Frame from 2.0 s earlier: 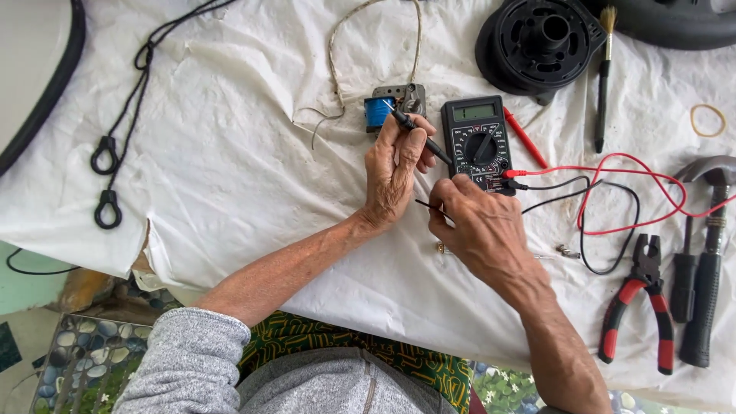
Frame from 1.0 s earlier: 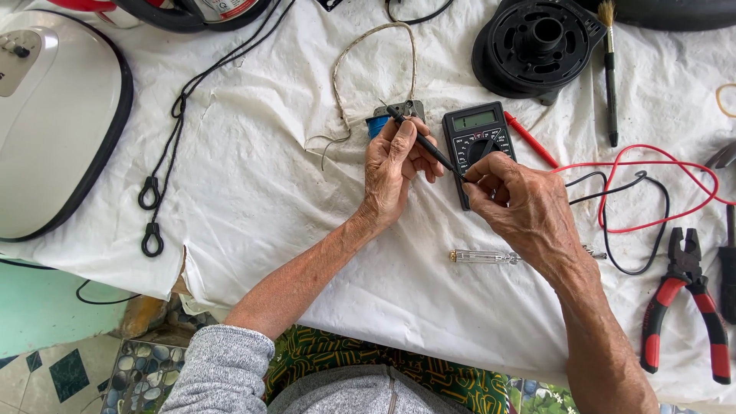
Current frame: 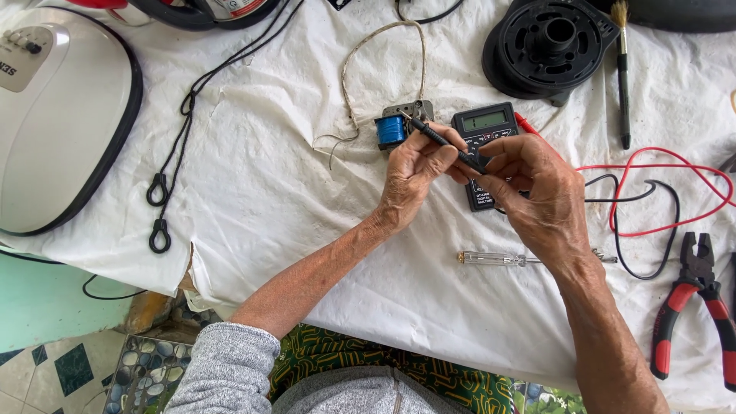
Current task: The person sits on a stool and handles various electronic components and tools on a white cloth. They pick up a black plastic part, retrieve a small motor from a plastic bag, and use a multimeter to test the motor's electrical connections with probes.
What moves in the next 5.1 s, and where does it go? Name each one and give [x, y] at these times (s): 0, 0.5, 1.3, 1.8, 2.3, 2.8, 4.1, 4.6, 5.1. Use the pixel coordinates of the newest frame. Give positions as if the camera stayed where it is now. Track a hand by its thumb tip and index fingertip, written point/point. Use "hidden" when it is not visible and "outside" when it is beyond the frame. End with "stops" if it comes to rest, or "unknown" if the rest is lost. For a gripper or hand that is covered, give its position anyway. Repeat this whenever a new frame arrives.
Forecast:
black test probe with lead: [446, 144] [446, 140] [435, 130] [441, 134] [447, 140] [550, 143] [492, 155] [432, 150] [427, 169]
left hand: [452, 145]/[461, 142] [460, 148]/[466, 142] [446, 137]/[453, 131] [452, 138]/[459, 131] [469, 160]/[477, 148] [477, 174]/[470, 169] [392, 93]/[398, 75] [434, 160]/[416, 181] [424, 201]/[416, 206]
right hand: [480, 176]/[487, 148] [480, 177]/[484, 148] [477, 171]/[482, 165] [477, 184]/[475, 154] [471, 177]/[476, 161] [574, 164]/[578, 149] [519, 182]/[518, 170] [455, 188]/[459, 173] [442, 205]/[442, 185]

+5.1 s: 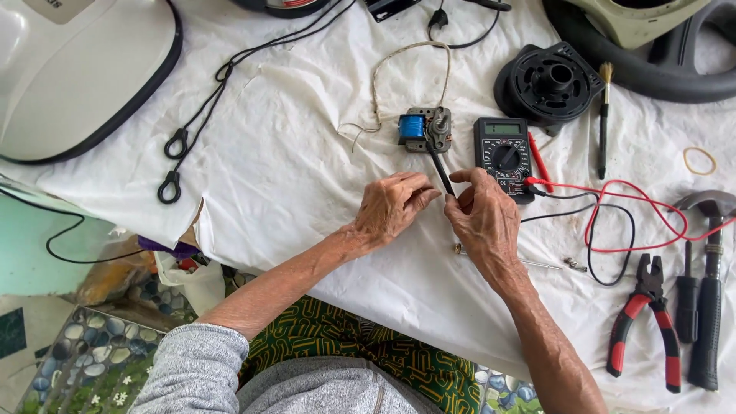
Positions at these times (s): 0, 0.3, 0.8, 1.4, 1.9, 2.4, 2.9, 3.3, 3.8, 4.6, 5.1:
red test probe with lead: [541, 162] [541, 162] [541, 162] [558, 147] [582, 133] [468, 167] [472, 174] [472, 173] [473, 172] [468, 156] [451, 140]
left hand: [439, 190]/[430, 195] [432, 183]/[423, 191] [427, 175]/[417, 184] [445, 206]/[442, 207] [486, 194]/[491, 189] [468, 164]/[476, 165] [472, 168]/[480, 171] [474, 168]/[480, 170] [474, 168]/[482, 169] [462, 147]/[469, 151] [436, 131]/[451, 131]
right hand: [451, 199]/[454, 181] [439, 202]/[443, 182] [529, 179]/[529, 171] [550, 158]/[558, 149] [574, 147]/[580, 142] [623, 156]/[623, 152] [681, 221]/[683, 222] [717, 230]/[720, 231] [718, 224]/[734, 242] [661, 192]/[683, 188] [528, 207]/[532, 209]

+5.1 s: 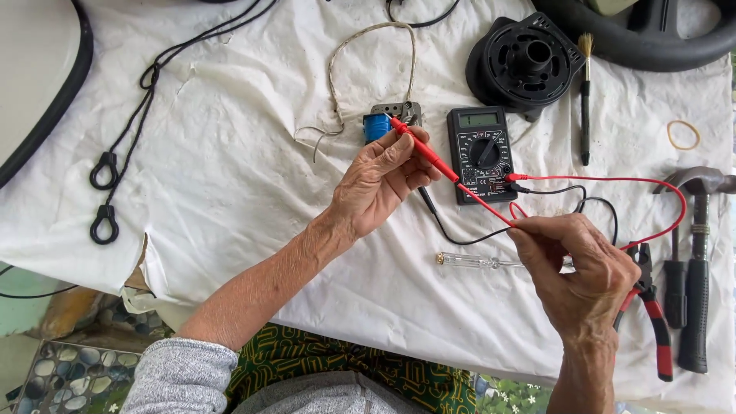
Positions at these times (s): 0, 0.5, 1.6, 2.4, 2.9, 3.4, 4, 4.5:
black test probe with lead: [424, 195] [424, 195] [424, 195] [424, 195] [424, 195] [424, 195] [433, 190] [416, 183]
red test probe with lead: [424, 149] [425, 148] [425, 147] [449, 179] hidden hidden [602, 95] [574, 102]
left hand: [406, 139]/[424, 137] [408, 137]/[424, 136] [409, 136]/[423, 133] [451, 181]/[461, 167] [393, 122]/[403, 117] [349, 87]/[358, 84] [460, 200]/[439, 193] [461, 225]/[431, 198]
right hand: [517, 223]/[521, 226] [512, 219]/[516, 222] [520, 204]/[518, 221] [472, 207]/[476, 197] [694, 154]/[685, 163] unknown

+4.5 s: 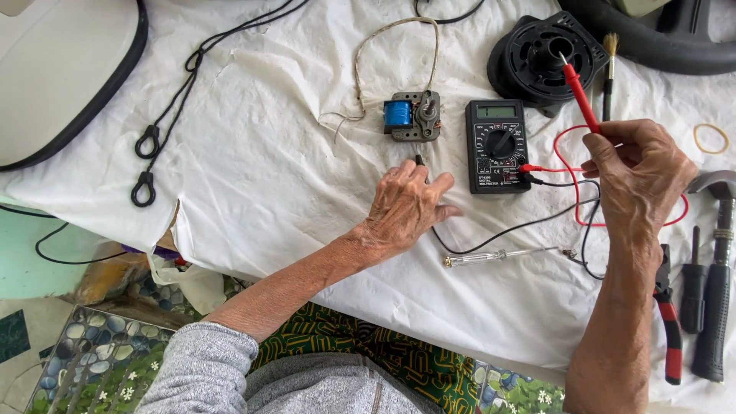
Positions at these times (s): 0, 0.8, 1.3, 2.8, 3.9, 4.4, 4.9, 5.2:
black test probe with lead: [421, 170] [422, 171] [422, 172] [422, 172] [388, 159] [382, 163] stops
red test probe with lead: [582, 99] [528, 125] [544, 118] [629, 108] [415, 179] [406, 173] [413, 159] [408, 161]
black digital multimeter: [498, 146] [498, 146] [498, 147] [533, 118] [524, 115] stops
left hand: [464, 215]/[437, 188] [445, 178]/[463, 154] [485, 170]/[473, 107] [515, 158]/[508, 94] [382, 165]/[383, 157] [378, 175]/[376, 166] [376, 172]/[373, 158] [387, 177]/[377, 148]
right hand: [589, 134]/[595, 135] [529, 147]/[537, 144] [526, 143]/[536, 145] [621, 134]/[628, 131] [480, 183]/[481, 175] [463, 192]/[465, 183] [474, 189]/[475, 180] [475, 187]/[474, 178]

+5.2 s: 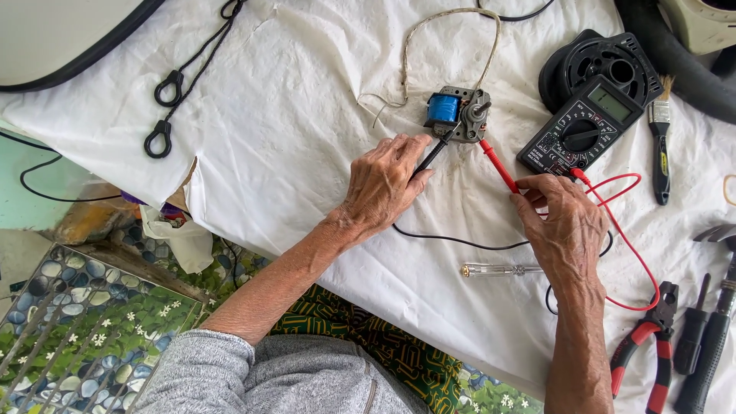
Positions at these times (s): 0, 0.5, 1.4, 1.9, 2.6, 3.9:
black test probe with lead: [425, 161] [440, 158] stops
left hand: [429, 171]/[427, 139] [441, 160]/[428, 122] [532, 139]/[575, 81] [539, 147]/[569, 82] [536, 142]/[583, 78] [540, 147]/[571, 83]
right hand: [517, 197]/[518, 188] [525, 183]/[531, 176] [577, 123]/[595, 153] [572, 118]/[593, 144] [586, 136]/[598, 135] [642, 128]/[638, 128]

